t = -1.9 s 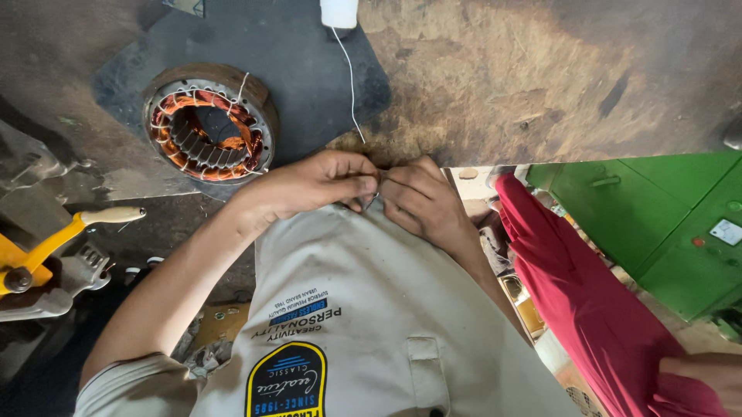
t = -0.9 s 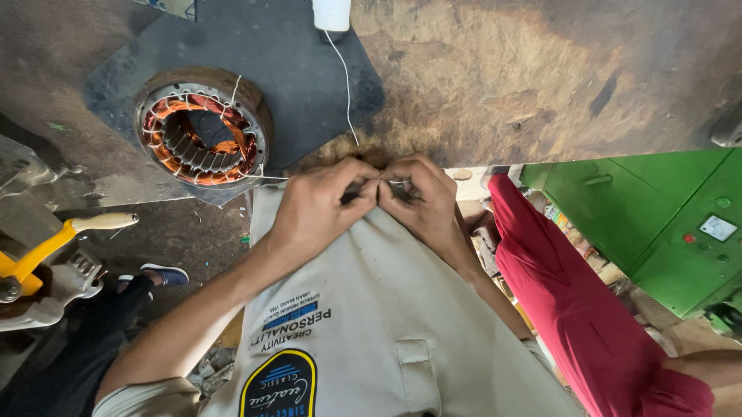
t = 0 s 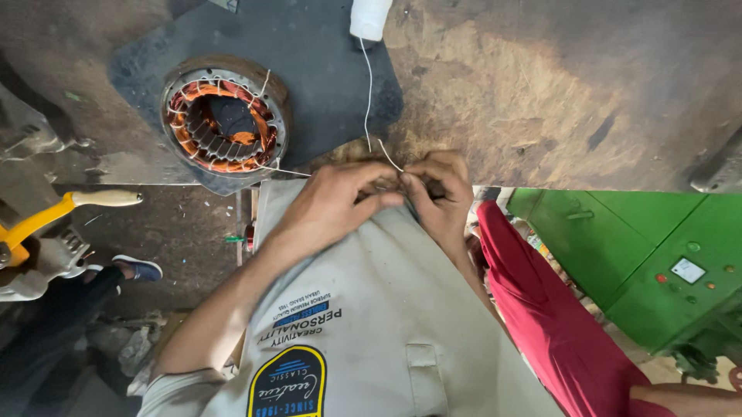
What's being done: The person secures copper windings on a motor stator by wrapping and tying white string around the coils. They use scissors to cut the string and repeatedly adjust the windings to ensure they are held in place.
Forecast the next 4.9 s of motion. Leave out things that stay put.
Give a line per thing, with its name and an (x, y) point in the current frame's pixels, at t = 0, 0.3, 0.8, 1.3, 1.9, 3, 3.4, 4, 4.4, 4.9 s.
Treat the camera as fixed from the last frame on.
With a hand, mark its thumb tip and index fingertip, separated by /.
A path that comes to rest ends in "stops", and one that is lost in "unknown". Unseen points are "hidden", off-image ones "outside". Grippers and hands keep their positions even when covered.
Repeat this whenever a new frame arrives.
motor stator with copper windings: (225, 118) (225, 118) (225, 118) (207, 108) (207, 98) (204, 81) (213, 79) (205, 67) (203, 76) (220, 72)
length of white lacing string: (397, 169) (388, 194) (379, 176) (339, 145) (326, 126) (255, 151) (341, 105) (378, 77) (290, 130) (242, 110)
left hand: (395, 201)/(394, 176) (379, 179)/(401, 149) (342, 180)/(351, 155) (237, 159)/(228, 151) (234, 151)/(211, 148) (243, 140)/(215, 131) (237, 134)/(222, 121) (232, 139)/(226, 110) (234, 150)/(226, 126) (245, 146)/(248, 112)
right hand: (406, 178)/(413, 171) (407, 181)/(406, 174) (411, 163)/(415, 158) (431, 97)/(443, 91) (370, 92)/(377, 47) (250, 120)/(275, 126) (409, 91)/(409, 86) (484, 15)/(485, 7) (312, 110)/(296, 102) (236, 108)/(244, 94)

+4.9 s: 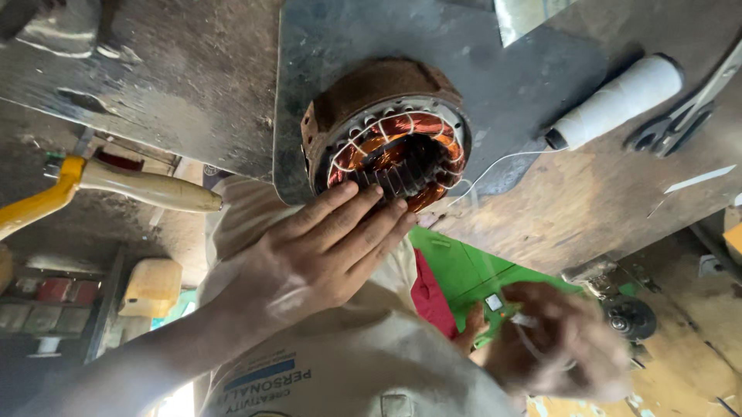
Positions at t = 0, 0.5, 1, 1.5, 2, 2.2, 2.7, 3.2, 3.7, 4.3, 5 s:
motor stator with copper windings: (386, 141) (402, 143) (412, 140) (427, 164) (431, 181) (430, 184) (425, 188) (427, 198) (425, 191) (425, 198) (419, 197)
length of white lacing string: (516, 324) (451, 231) (444, 227) (438, 223) (442, 216) (444, 216) (435, 220) (441, 237) (446, 241) (437, 237) (437, 225)
left hand: (378, 242)/(405, 215) (384, 245)/(395, 226) (390, 230)/(393, 216) (400, 240)/(408, 230) (408, 240)/(424, 225) (407, 240)/(422, 230) (400, 239)/(420, 232) (406, 241)/(416, 236) (404, 238)/(417, 232) (401, 240)/(417, 236) (400, 239)/(417, 230)
right hand: (486, 293)/(483, 269) (448, 217)/(445, 192) (432, 207)/(425, 180) (449, 215)/(452, 203) (435, 240)/(448, 241) (445, 239)/(455, 237) (462, 243)/(476, 241) (445, 250)/(459, 246) (450, 252)/(475, 255) (427, 245)/(464, 254) (422, 234)/(440, 243)

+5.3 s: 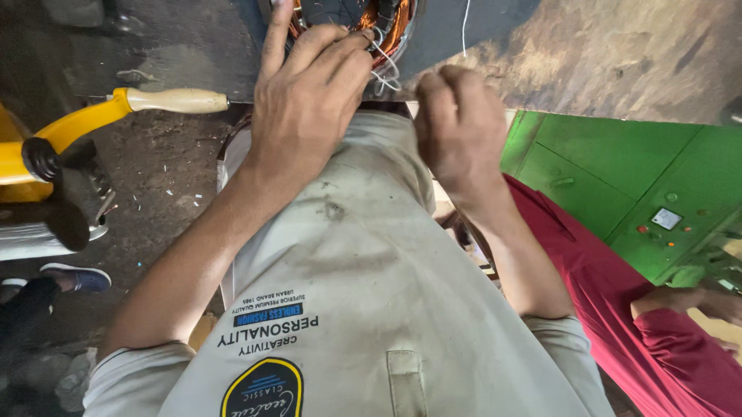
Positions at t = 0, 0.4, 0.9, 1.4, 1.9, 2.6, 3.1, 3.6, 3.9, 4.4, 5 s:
motor stator with copper windings: (341, 19) (344, 6) outside (349, 1) outside outside outside outside outside outside outside
length of white lacing string: (386, 72) (407, 93) (410, 82) (378, 37) (426, 80) outside outside (397, 20) (447, 15) (398, 91) (390, 89)
left hand: (360, 73)/(357, 68) (359, 72)/(358, 57) (364, 63)/(357, 56) (352, 39)/(345, 32) (351, 41)/(349, 26) (344, 40)/(341, 28) (345, 2)/outside (344, 23)/(330, 7) (346, 42)/(334, 23) (333, 75)/(343, 45) (343, 90)/(359, 39)
right hand: (423, 94)/(422, 81) (484, 180)/(479, 169) (385, 60)/(382, 24) (379, 44)/(396, 11) (476, 30)/(447, 58) (384, 15)/outside outside outside/(500, 9) outside (516, 13)/(517, 2) (452, 10)/outside

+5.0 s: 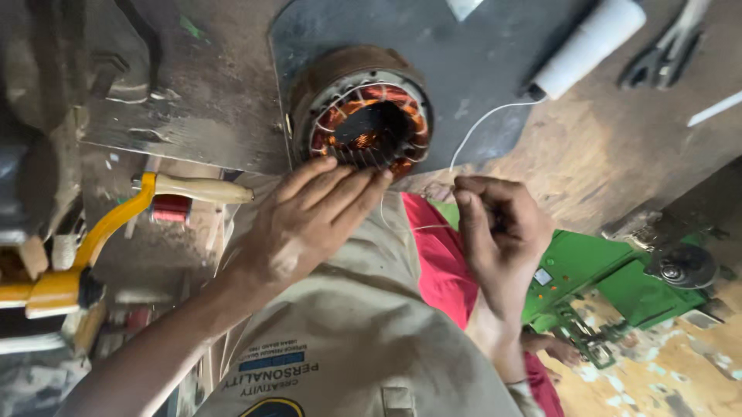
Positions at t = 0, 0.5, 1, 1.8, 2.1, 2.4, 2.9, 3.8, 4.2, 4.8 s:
motor stator with copper windings: (361, 116) (373, 111) (381, 112) (390, 149) (394, 153) (394, 162) (395, 162) (405, 165) (403, 168) (394, 170)
length of white lacing string: (400, 227) hidden hidden (430, 201) (447, 191) (447, 181) (452, 190) (430, 180) (422, 187) (394, 209)
left hand: (355, 202)/(381, 173) (372, 191)/(374, 183) (382, 180)/(364, 182) (388, 197)/(391, 192) (388, 200)/(386, 202) (383, 199)/(391, 199) (385, 198)/(383, 194) (384, 197)/(383, 188) (385, 195)/(383, 195) (378, 205)/(390, 196)
right hand: (462, 187)/(463, 177) (409, 159)/(403, 141) (420, 173)/(393, 154) (440, 178)/(440, 155) (448, 196)/(476, 173) (439, 185)/(463, 177) (433, 189)/(441, 177) (431, 149)/(440, 147) (423, 166)/(431, 151) (393, 220)/(389, 213)

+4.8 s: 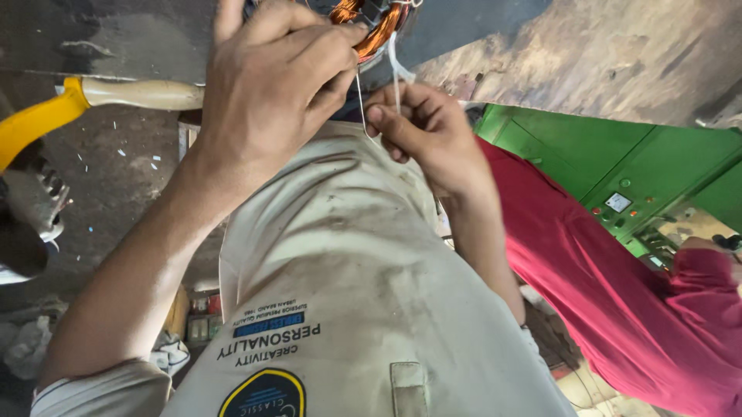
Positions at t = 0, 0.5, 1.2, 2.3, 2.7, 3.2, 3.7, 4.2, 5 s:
motor stator with copper windings: (345, 19) (336, 28) (319, 16) (324, 9) outside outside outside outside outside
length of white lacing string: (378, 104) (376, 58) (350, 43) (386, 49) (337, 17) (338, 5) (403, 47) (420, 5) (444, 17)
left hand: (341, 82)/(346, 56) (338, 72)/(336, 63) (309, 78)/(307, 53) (317, 71)/(306, 67) (344, 80)/(313, 18) (315, 59)/(308, 21) (300, 59)/(288, 18) (284, 45)/outside (337, 82)/(332, 42)
right hand: (379, 119)/(375, 112) (352, 102)/(368, 87) (352, 76)/(384, 32) outside/(487, 41) (366, 48)/(322, 23) (333, 48)/(343, 23) (499, 56)/(489, 76) outside (428, 4)/outside

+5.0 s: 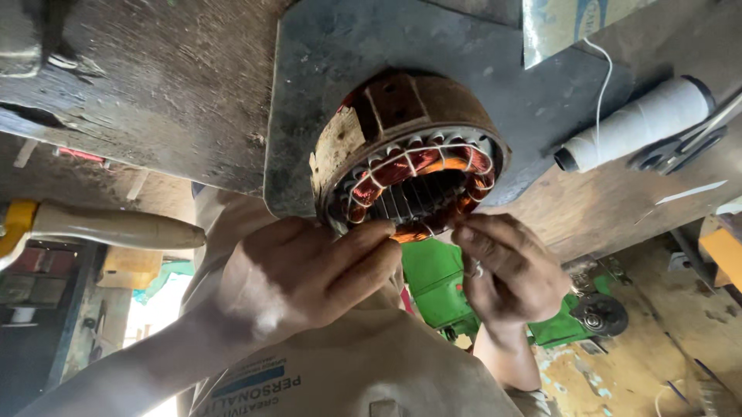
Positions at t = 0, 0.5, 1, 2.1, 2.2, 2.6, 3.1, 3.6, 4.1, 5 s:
motor stator with copper windings: (408, 156) (407, 146) (423, 179) (437, 253) (440, 250) (433, 242) (431, 189) (446, 200) (409, 201) (413, 224)
length of white lacing string: (473, 266) (455, 293) (443, 239) (438, 225) (434, 263) (427, 274) (447, 249) (427, 237) (412, 227) (417, 234)
left hand: (377, 266)/(390, 246) (378, 244)/(398, 207) (390, 246)/(398, 239) (409, 270)/(440, 274) (410, 271)/(438, 273) (403, 263)/(433, 266) (405, 239)/(423, 220) (407, 233)/(421, 222) (452, 226)/(452, 206) (413, 254)/(421, 246)
right hand: (464, 242)/(470, 230) (448, 230)/(446, 207) (467, 245)/(473, 237) (439, 240)/(438, 228) (450, 290)/(429, 284) (438, 299)/(412, 284) (431, 256)/(450, 261) (436, 244)/(453, 243) (457, 239)/(426, 239) (484, 232)/(466, 234)

